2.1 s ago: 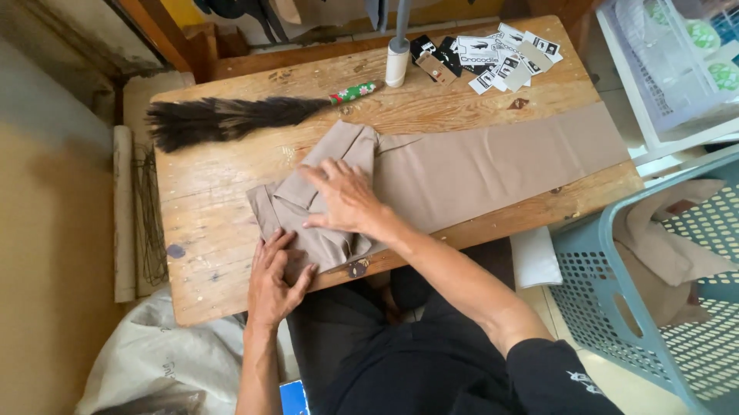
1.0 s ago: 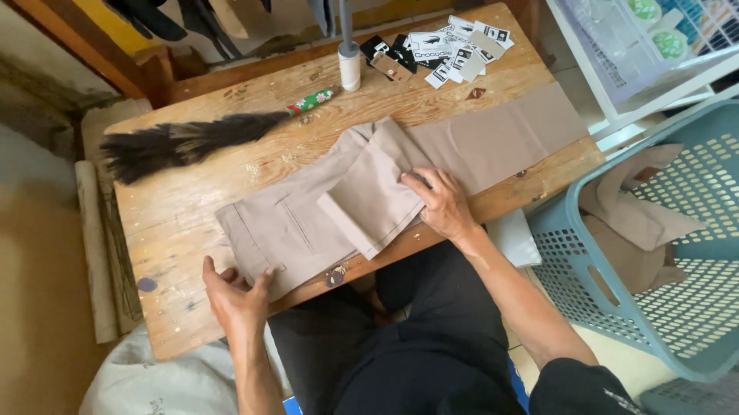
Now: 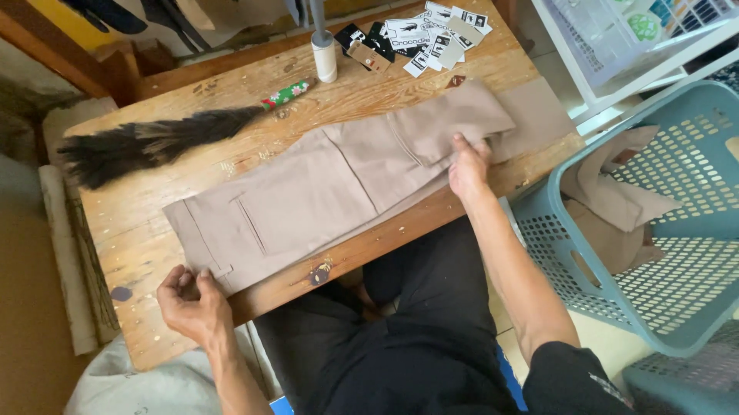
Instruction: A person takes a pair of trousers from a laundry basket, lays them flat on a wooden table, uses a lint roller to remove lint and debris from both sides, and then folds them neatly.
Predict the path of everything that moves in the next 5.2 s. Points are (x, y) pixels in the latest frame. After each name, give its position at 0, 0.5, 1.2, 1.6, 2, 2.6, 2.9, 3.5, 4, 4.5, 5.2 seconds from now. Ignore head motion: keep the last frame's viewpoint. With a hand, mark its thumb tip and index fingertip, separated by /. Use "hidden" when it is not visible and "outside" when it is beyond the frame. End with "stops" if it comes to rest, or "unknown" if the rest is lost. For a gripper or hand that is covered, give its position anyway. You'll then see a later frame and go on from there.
left hand: (200, 273)/(183, 269) (205, 270)/(199, 268) (420, 253)/(411, 223) (440, 244)/(423, 202) (427, 237)/(417, 208) (337, 234)/(343, 237) (346, 248)/(343, 225) (334, 261)/(331, 226) (327, 258)/(326, 229) (320, 254)/(315, 242) (313, 251)/(310, 252)
right hand: (455, 134)/(462, 132) (451, 157)/(481, 139) (430, 173)/(430, 163) (434, 174)/(427, 170) (436, 180)/(429, 175) (437, 187)/(435, 189) (440, 183)/(437, 175) (604, 109)/(599, 99) (568, 112)/(609, 105) (506, 142)/(528, 146) (516, 153)/(512, 146)

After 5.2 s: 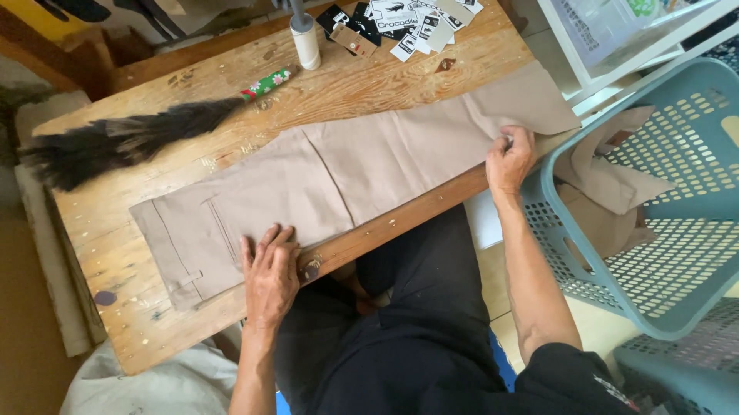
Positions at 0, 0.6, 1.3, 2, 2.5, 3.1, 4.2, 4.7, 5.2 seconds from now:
beige trousers: (351, 171) (353, 168) (354, 170) (353, 172) (353, 173) (353, 171) (355, 167) (355, 168) (391, 155)
left hand: (300, 247)/(296, 248) (310, 256)/(300, 243) (268, 254)/(230, 236) (269, 255)/(228, 235) (269, 255)/(229, 236) (268, 252)/(229, 234) (269, 253)/(228, 236) (271, 254)/(231, 235) (256, 257)/(228, 242)
right hand: (507, 138)/(503, 131) (433, 132)/(446, 108) (429, 128)/(447, 97) (529, 82)/(520, 79) (509, 69)/(528, 50) (570, 122)/(560, 122) (532, 82)/(553, 73) (334, 164)/(345, 125) (376, 158)/(378, 128)

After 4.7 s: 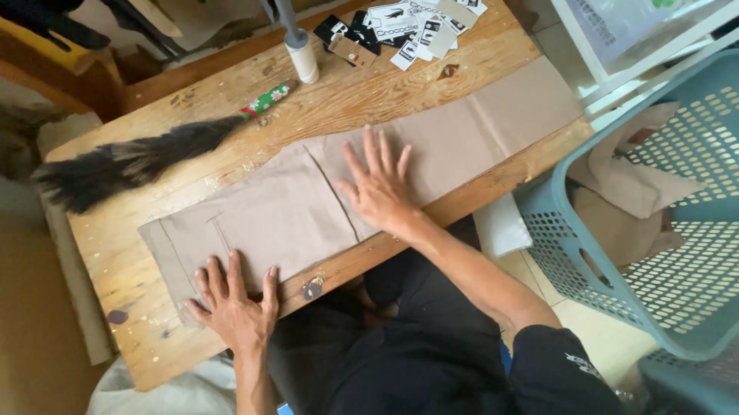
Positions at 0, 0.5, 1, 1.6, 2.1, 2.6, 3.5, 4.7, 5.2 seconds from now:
beige trousers: (358, 182) (396, 166) (410, 157) stops
white lint roller with gray handle: (300, 48) (300, 48) (300, 48) (300, 48) (300, 48) (290, 104) (273, 192) (264, 276) (305, 246)
left hand: (274, 273)/(234, 255) (260, 275)/(231, 262) (290, 274)/(259, 251) (290, 274)/(258, 245) (279, 268)/(260, 246) (260, 267)/(244, 244) (258, 265)/(243, 248) (155, 291)/(129, 281) (171, 281)/(147, 265)
right hand: (335, 182)/(345, 140) (378, 173)/(380, 140) (356, 128)/(346, 125) (319, 161)/(315, 136) (336, 160)/(343, 123) unknown

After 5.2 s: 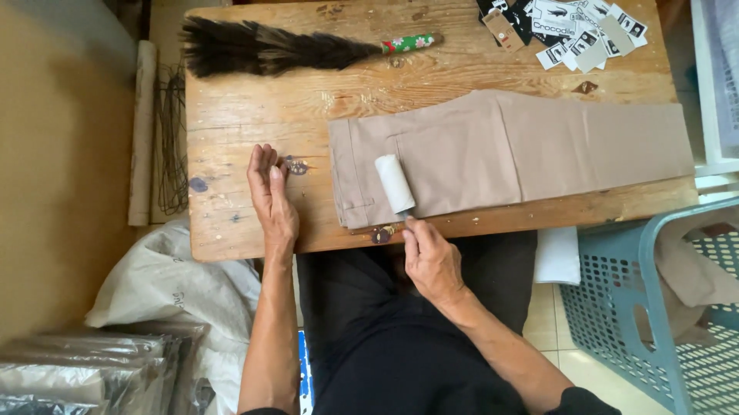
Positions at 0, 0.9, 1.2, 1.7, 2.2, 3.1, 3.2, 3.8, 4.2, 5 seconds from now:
white lint roller with gray handle: (397, 191) (411, 196) (531, 179) (487, 187) (384, 191) (412, 138) (375, 157) (404, 163) (454, 147) (516, 165)
left hand: (273, 170)/(255, 147) (356, 202)/(342, 168) (357, 203)/(342, 169) (355, 202)/(340, 170) (357, 204)/(335, 174) (356, 205)/(350, 185) stops
right hand: (400, 233)/(398, 226) (427, 233)/(427, 224) (515, 220)/(517, 215) (479, 230)/(482, 222) (406, 226)/(403, 214) (414, 181)/(411, 168) (402, 193)/(394, 179) (419, 206)/(416, 192) (459, 187)/(460, 175) (501, 204)/(504, 193)

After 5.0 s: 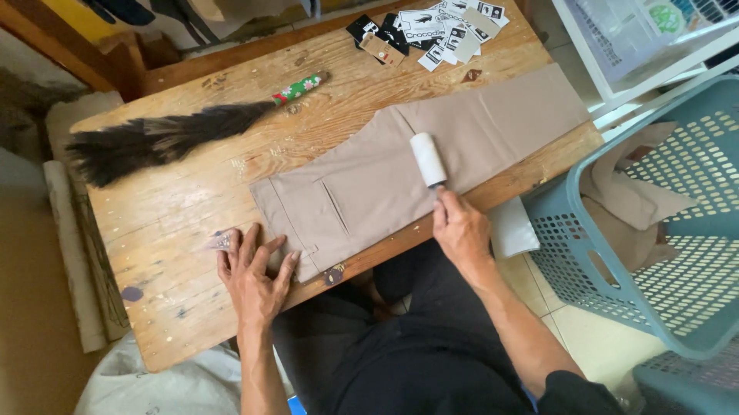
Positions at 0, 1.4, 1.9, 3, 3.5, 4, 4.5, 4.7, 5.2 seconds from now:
white lint roller with gray handle: (431, 167) (363, 154) (295, 187) (328, 230) (453, 180) (444, 185) stops
left hand: (296, 255)/(283, 240) (296, 256)/(282, 241) (296, 256)/(280, 243) (290, 254)/(278, 241) (301, 245)/(282, 238) (312, 249)/(253, 227) (311, 242)/(276, 235) (317, 239)/(286, 232) (305, 232)/(260, 229)
right hand: (432, 207)/(431, 196) (378, 192)/(373, 178) (318, 219)/(312, 212) (351, 267)/(345, 255) (463, 216)/(462, 203) (449, 221)/(449, 210) stops

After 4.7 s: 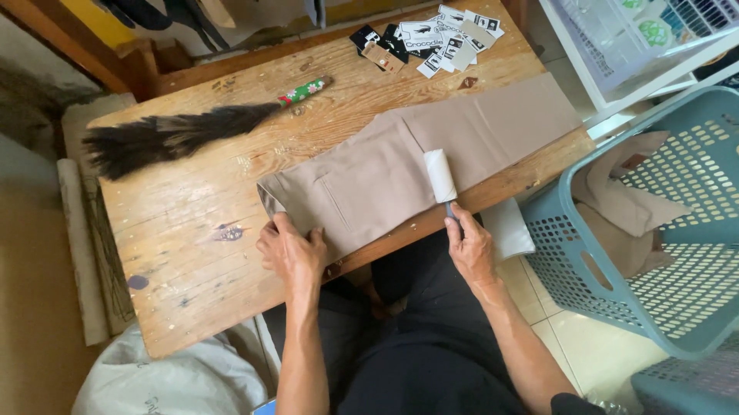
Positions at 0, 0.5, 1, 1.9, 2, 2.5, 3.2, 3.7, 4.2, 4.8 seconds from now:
beige trousers: (426, 156) (428, 155) (371, 171) (357, 175) stops
white lint roller with gray handle: (442, 183) (444, 183) (345, 219) (360, 205) (401, 176) (374, 169) (349, 139) (304, 175) (320, 212) (346, 229)
left hand: (318, 232)/(288, 225) (307, 224)/(263, 221) (201, 285)/(172, 270) (303, 237)/(273, 209) (303, 237)/(273, 208) (303, 239)/(270, 211) (302, 242)/(258, 215) (303, 243)/(257, 216) (303, 245)/(258, 214) (303, 243)/(268, 212)
right hand: (447, 218)/(449, 207) (448, 217)/(450, 206) (367, 252)/(365, 233) (382, 241)/(376, 228) (407, 216)/(406, 202) (386, 211)/(382, 193) (358, 177)/(355, 162) (332, 208)/(321, 191) (352, 239)/(341, 221) (372, 260)/(366, 243)

